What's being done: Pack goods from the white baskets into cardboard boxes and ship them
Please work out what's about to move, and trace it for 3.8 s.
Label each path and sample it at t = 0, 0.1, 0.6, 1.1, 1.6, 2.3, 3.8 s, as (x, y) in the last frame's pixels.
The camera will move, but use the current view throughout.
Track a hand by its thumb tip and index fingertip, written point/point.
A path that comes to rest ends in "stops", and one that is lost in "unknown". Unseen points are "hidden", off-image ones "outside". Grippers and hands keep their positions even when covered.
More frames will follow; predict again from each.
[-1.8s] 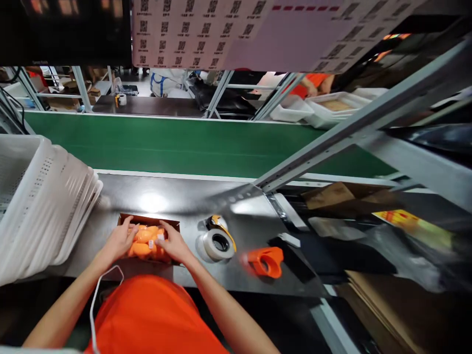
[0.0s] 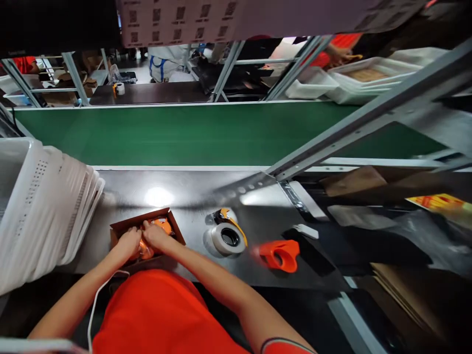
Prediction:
bag of orange toys: (143, 246) (145, 245) (145, 244) (140, 243) (139, 237) hidden (116, 248)
bag of orange toys: (163, 228) (162, 230) (157, 240) (140, 243) stops
small cardboard box: (147, 239) (145, 242) (145, 241) (144, 243) (145, 243) (144, 248) (144, 248)
left hand: (139, 249)/(140, 237) (140, 251)/(143, 237) (134, 253)/(137, 233) (149, 256)/(141, 249) (144, 242)/(134, 221) (136, 249)/(138, 237) (109, 253)/(109, 240)

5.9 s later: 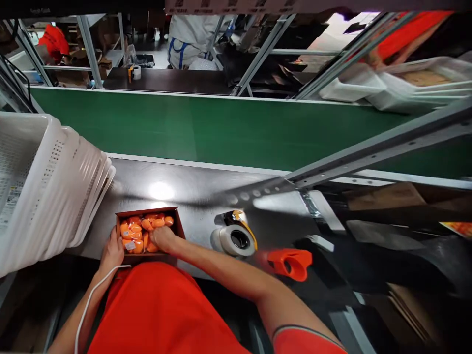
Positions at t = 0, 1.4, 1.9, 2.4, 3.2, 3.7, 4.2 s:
small cardboard box: (150, 233) (152, 237) (155, 233) (146, 235) (176, 245) (166, 242) (164, 246)
yellow tape dispenser with tape roll: (237, 235) (237, 235) (237, 235) (237, 235) (234, 239) (186, 253) (192, 256)
left hand: (118, 237)/(117, 225) (147, 253)/(141, 232) (151, 232)/(147, 210) (144, 238)/(133, 220) (157, 233)/(158, 230) (154, 231)/(156, 230) (166, 232)/(177, 243)

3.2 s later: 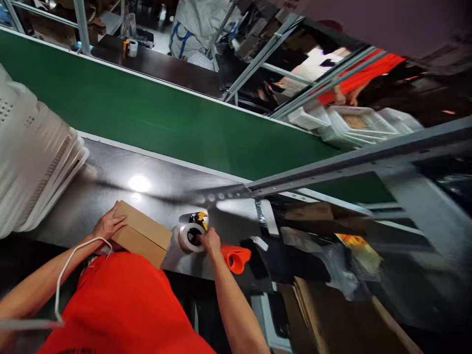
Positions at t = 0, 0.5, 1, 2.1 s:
small cardboard box: (140, 235) (131, 231) (127, 236) (133, 236)
yellow tape dispenser with tape roll: (193, 232) (147, 244) (152, 247) (152, 243)
left hand: (123, 223)/(125, 220) (120, 221)/(123, 220) (131, 223)/(140, 234) (104, 210)/(106, 216)
right hand: (199, 233)/(203, 229) (162, 258)/(149, 241) (162, 255)/(147, 242) (161, 253)/(150, 238)

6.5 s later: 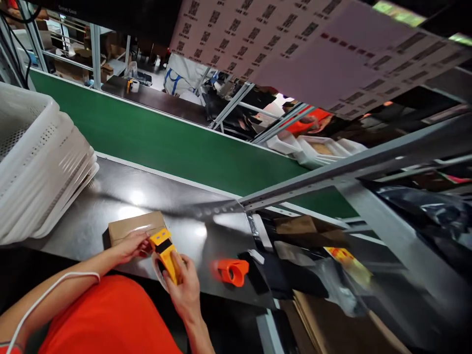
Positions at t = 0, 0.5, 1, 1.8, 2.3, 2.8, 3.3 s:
small cardboard box: (137, 234) (139, 236) (140, 236) (140, 235) (138, 206) (133, 190) (138, 182)
yellow tape dispenser with tape roll: (166, 255) (153, 264) (149, 253) (157, 275) (142, 211) (139, 217) (142, 206)
left hand: (152, 231)/(152, 241) (143, 224)/(139, 230) (137, 216)/(132, 215) (133, 259)/(136, 224) (127, 218)/(130, 195) (127, 192)/(128, 180) (129, 179)/(133, 171)
right hand: (169, 271)/(172, 253) (153, 281)/(153, 256) (146, 268)/(149, 248) (156, 284)/(155, 266) (139, 210)/(140, 205) (138, 228)/(140, 217) (138, 216)/(140, 205)

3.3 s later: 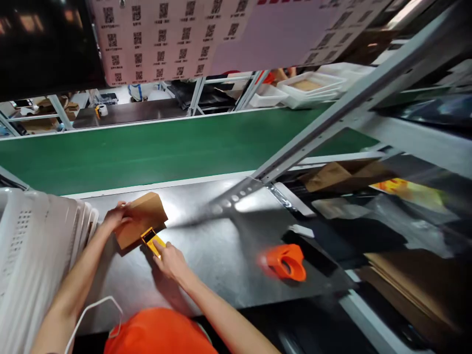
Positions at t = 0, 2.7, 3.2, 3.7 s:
yellow tape dispenser with tape roll: (155, 245) hidden hidden (241, 290)
white shipping label: hidden outside outside (140, 344)
left hand: (131, 218)/(132, 206) outside outside (124, 333)/(130, 321)

